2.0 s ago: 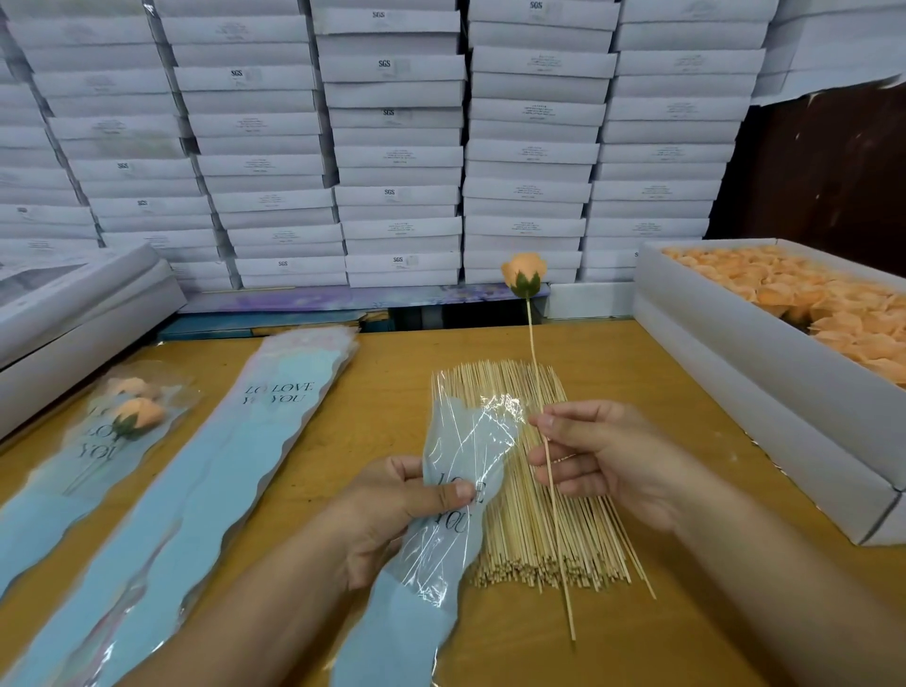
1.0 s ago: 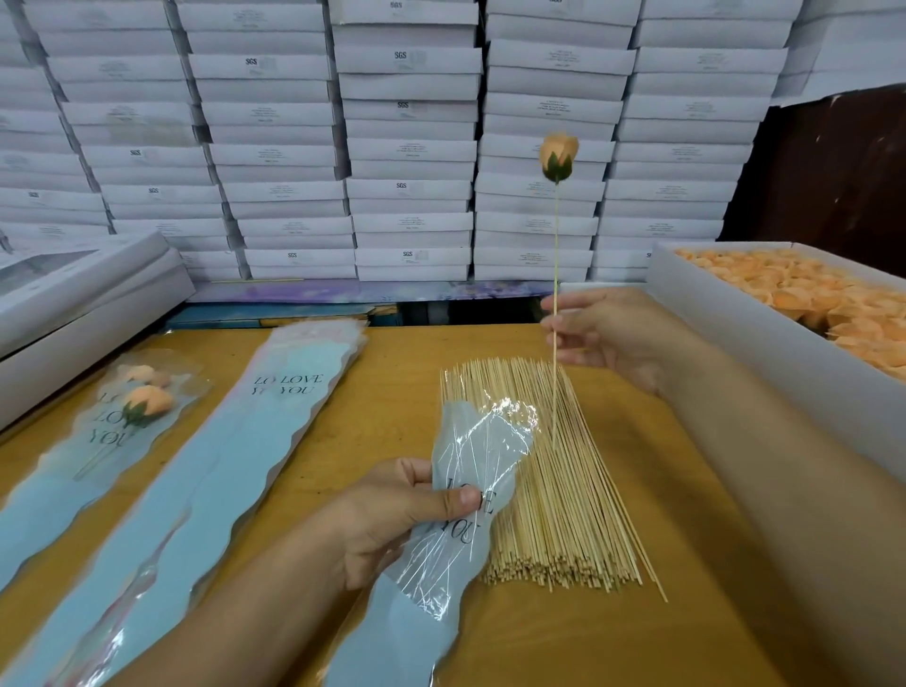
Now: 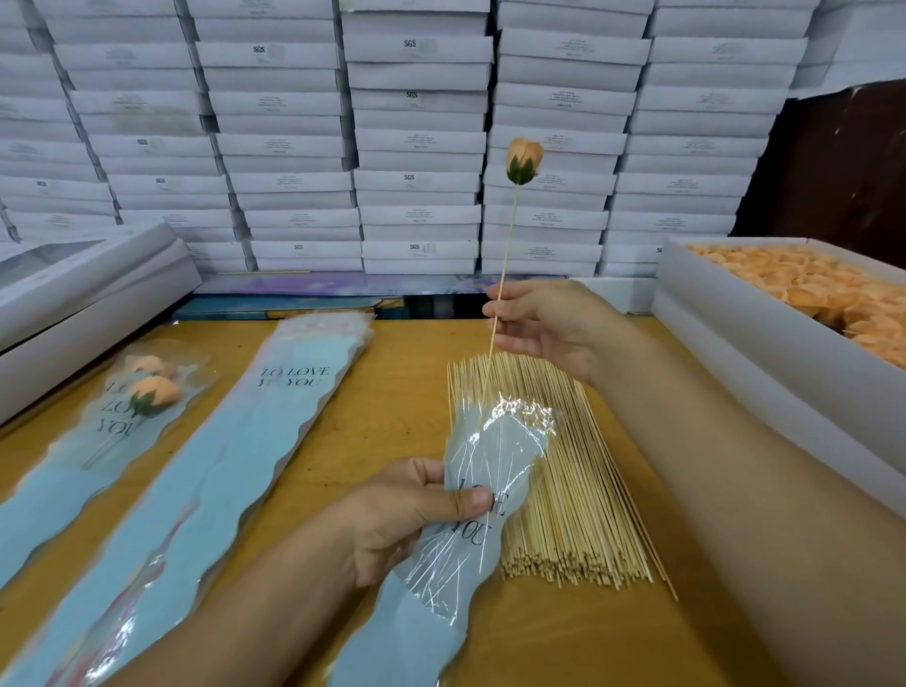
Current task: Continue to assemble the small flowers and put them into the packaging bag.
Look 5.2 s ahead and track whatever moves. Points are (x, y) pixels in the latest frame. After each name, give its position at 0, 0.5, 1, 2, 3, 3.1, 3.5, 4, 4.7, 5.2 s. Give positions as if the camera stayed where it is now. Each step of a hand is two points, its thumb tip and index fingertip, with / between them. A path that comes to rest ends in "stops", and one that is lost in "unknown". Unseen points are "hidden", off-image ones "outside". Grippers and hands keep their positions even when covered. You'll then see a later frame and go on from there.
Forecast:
peach rose on a bamboo stem: (522, 162) (499, 199) (528, 218) (510, 291) (499, 349) (495, 352) (489, 379) (482, 410) (478, 417) (475, 420)
blue LOVE YOU packaging sleeve: (453, 552) (449, 554) (460, 548) (465, 552) (455, 551) (457, 552) (451, 550) (442, 554) (453, 574) (448, 574)
left hand: (492, 512)/(498, 501) (490, 504)/(493, 504) (490, 489)/(492, 492) (496, 498)/(498, 501) (491, 481)/(494, 485) (493, 484)/(494, 486) (487, 481)/(497, 479) (481, 477)/(491, 472) (476, 453)/(485, 457) (475, 451)/(466, 451)
right hand: (492, 314)/(486, 297) (478, 365)/(474, 347) (494, 333)/(490, 341) (495, 323)/(496, 331) (507, 319)/(511, 314) (506, 328)/(497, 328) (498, 347)/(489, 361) (484, 373)/(476, 399) (482, 387)/(470, 398) (478, 395)/(465, 402)

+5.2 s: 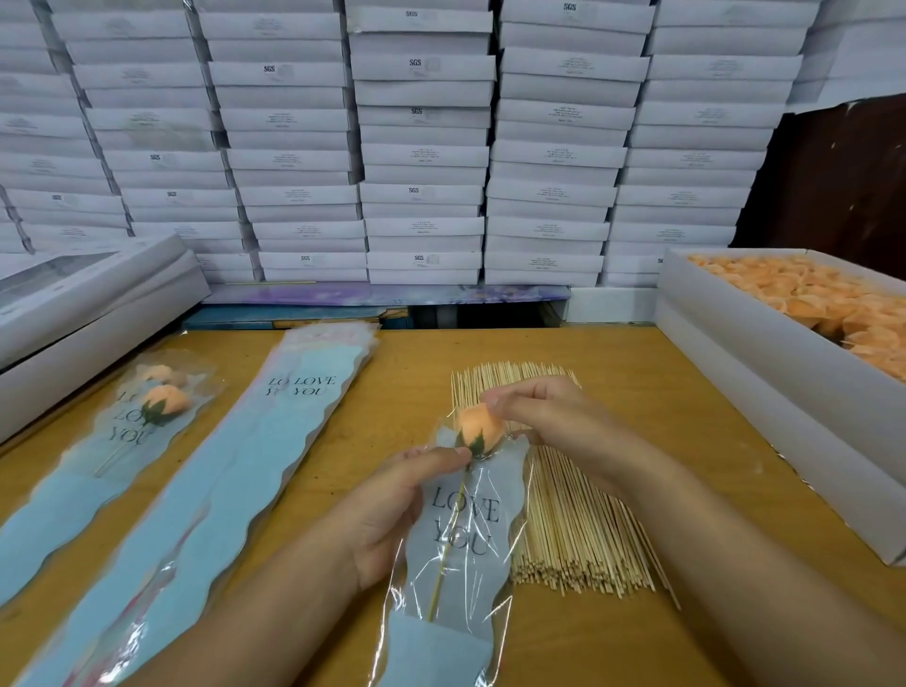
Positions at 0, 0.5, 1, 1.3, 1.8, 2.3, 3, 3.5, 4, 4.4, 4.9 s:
peach rose on a bamboo stem: (478, 429) (473, 436) (474, 433) (474, 429) (476, 427) (471, 431) (488, 437) (480, 475) (460, 437) (511, 392) (521, 387)
blue LOVE YOU packaging sleeve: (453, 581) (447, 580) (454, 574) (460, 573) (464, 575) (485, 581) (449, 558) (437, 566) (451, 554) (467, 521) (474, 514)
left hand: (479, 460)/(470, 460) (460, 431)/(475, 446) (469, 436)/(468, 434) (479, 436)/(466, 431) (472, 441)/(466, 437) (473, 445)/(470, 438) (460, 437)/(478, 449) (455, 432)/(473, 437) (431, 410)/(466, 416) (494, 462)/(492, 470) (496, 500)/(502, 504)
right hand: (481, 404)/(469, 411) (471, 403)/(463, 420) (476, 418)/(473, 414) (475, 415)/(477, 400) (479, 401)/(492, 413) (472, 403)/(480, 384) (488, 372)/(483, 419) (477, 389)/(471, 439) (472, 437)/(473, 435) (494, 400)/(496, 395) (506, 389)/(500, 394)

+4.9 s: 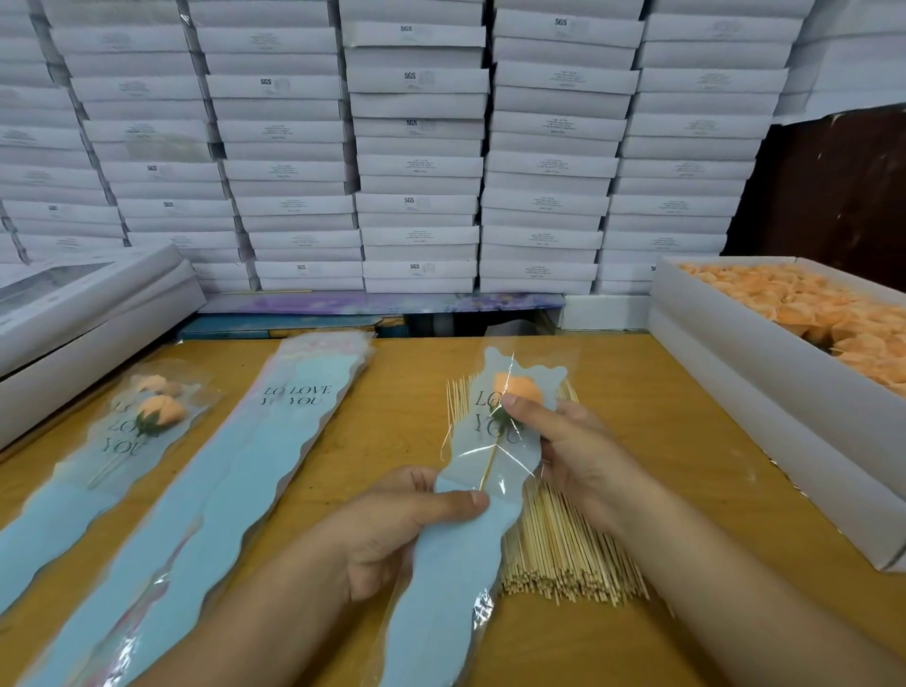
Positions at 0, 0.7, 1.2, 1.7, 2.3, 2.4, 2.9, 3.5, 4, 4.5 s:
peach rose on a bamboo stem: (514, 397) (515, 393) (259, 312) hidden hidden hidden (141, 388) stops
blue LOVE YOU packaging sleeve: (467, 524) (465, 515) (135, 452) hidden hidden hidden (64, 463) stops
left hand: (490, 510)/(496, 513) (479, 515)/(485, 508) (198, 404)/(195, 382) unknown
right hand: (500, 398)/(494, 403) (486, 426)/(481, 420) (513, 393)/(500, 403) unknown

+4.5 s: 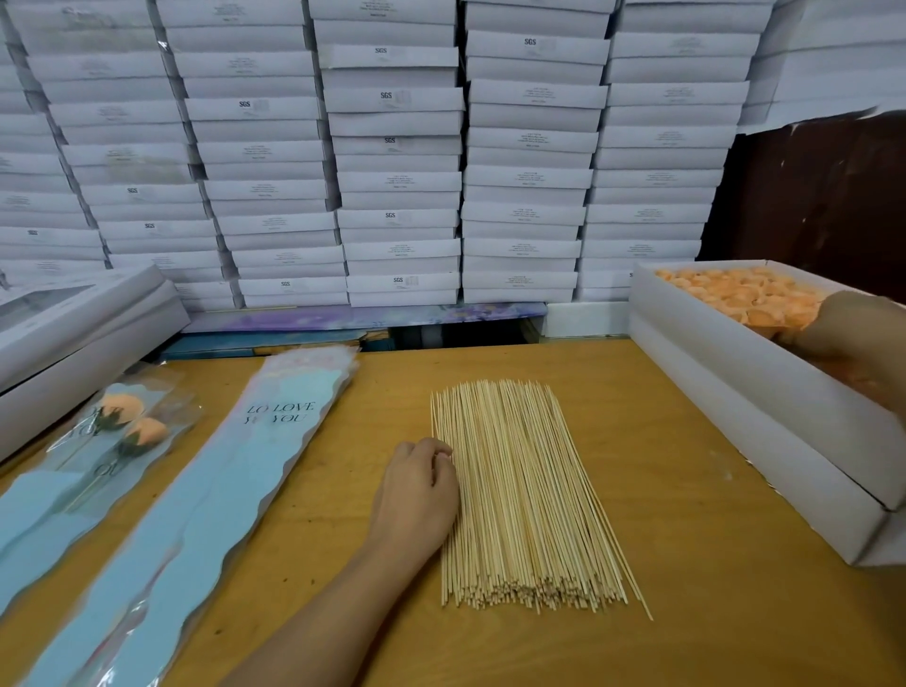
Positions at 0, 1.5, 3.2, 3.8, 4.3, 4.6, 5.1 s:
peach rose head: hidden hidden hidden (495, 450) (470, 437) (446, 423) (439, 425)

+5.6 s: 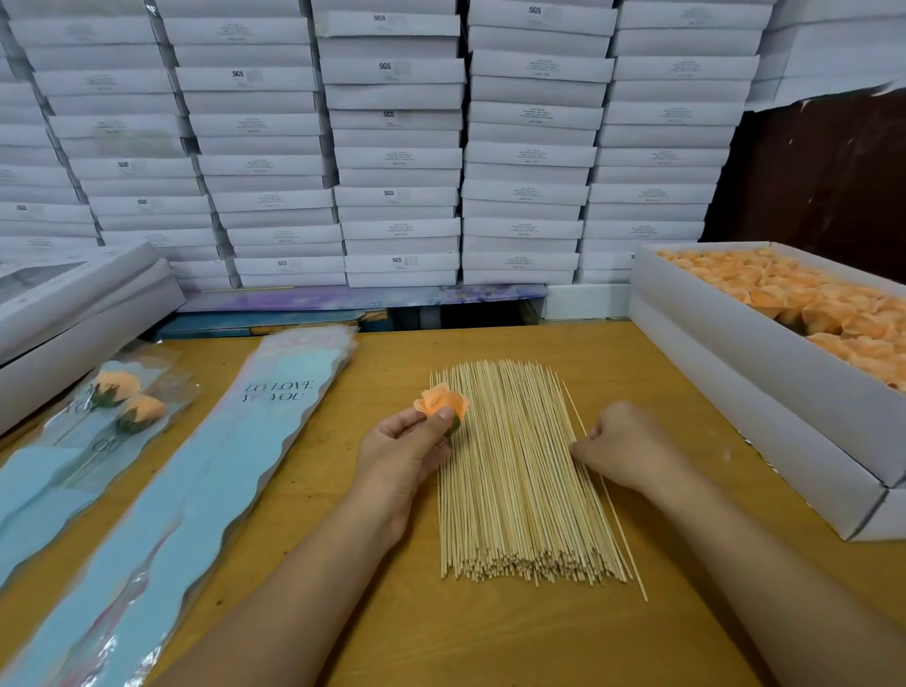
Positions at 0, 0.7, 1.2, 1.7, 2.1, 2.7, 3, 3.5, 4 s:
peach rose head: (442, 405) (442, 406) (442, 405) (440, 405) (420, 401) (386, 385) (377, 384) stops
single bamboo skewer: hidden hidden (591, 469) (600, 469) (582, 444) (562, 437) (554, 449) (550, 455) (550, 456)
left hand: (450, 413)/(437, 407) (450, 414)/(440, 409) (449, 411)/(440, 409) (446, 412)/(436, 409) (431, 411)/(436, 407) (395, 389)/(407, 388) (386, 386)/(394, 384) stops
right hand: (582, 449)/(600, 455) (571, 451)/(587, 468) (572, 438)/(587, 459) (573, 441)/(569, 444) (561, 436)/(558, 428) (553, 441)/(543, 434) (559, 460)/(549, 460) (559, 466)/(548, 466) (555, 465)/(547, 468)

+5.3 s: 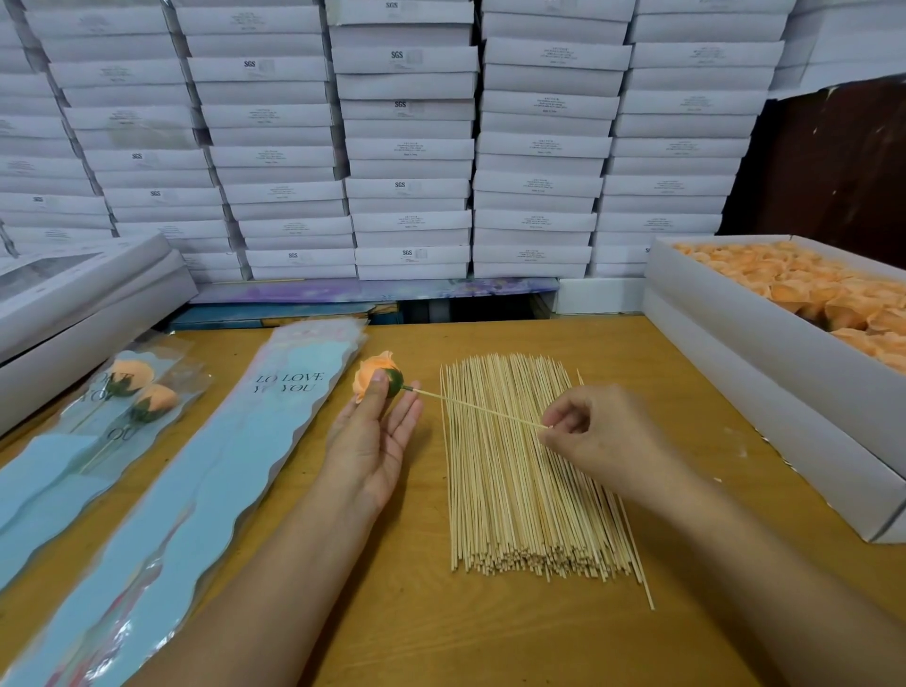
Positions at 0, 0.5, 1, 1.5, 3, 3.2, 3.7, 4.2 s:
peach rose head: (378, 377) (374, 378) (364, 376) (383, 381) (378, 379) (377, 380) (377, 376) (403, 346)
single bamboo skewer: (555, 429) (556, 428) (546, 423) (566, 426) (561, 422) (558, 426) (556, 429) (556, 489)
left hand: (389, 377)/(393, 377) (384, 377)/(389, 376) (377, 377)/(381, 378) (396, 380)/(400, 379) (393, 380)/(397, 380) (393, 381)/(395, 381) (390, 374)/(395, 376) (399, 367)/(412, 365)
right hand: (534, 431)/(540, 430) (531, 429)/(538, 435) (547, 424)/(543, 426) (537, 416)/(536, 415) (560, 418)/(555, 428) (557, 424)/(550, 432) (547, 425)/(544, 437) (532, 487)/(528, 480)

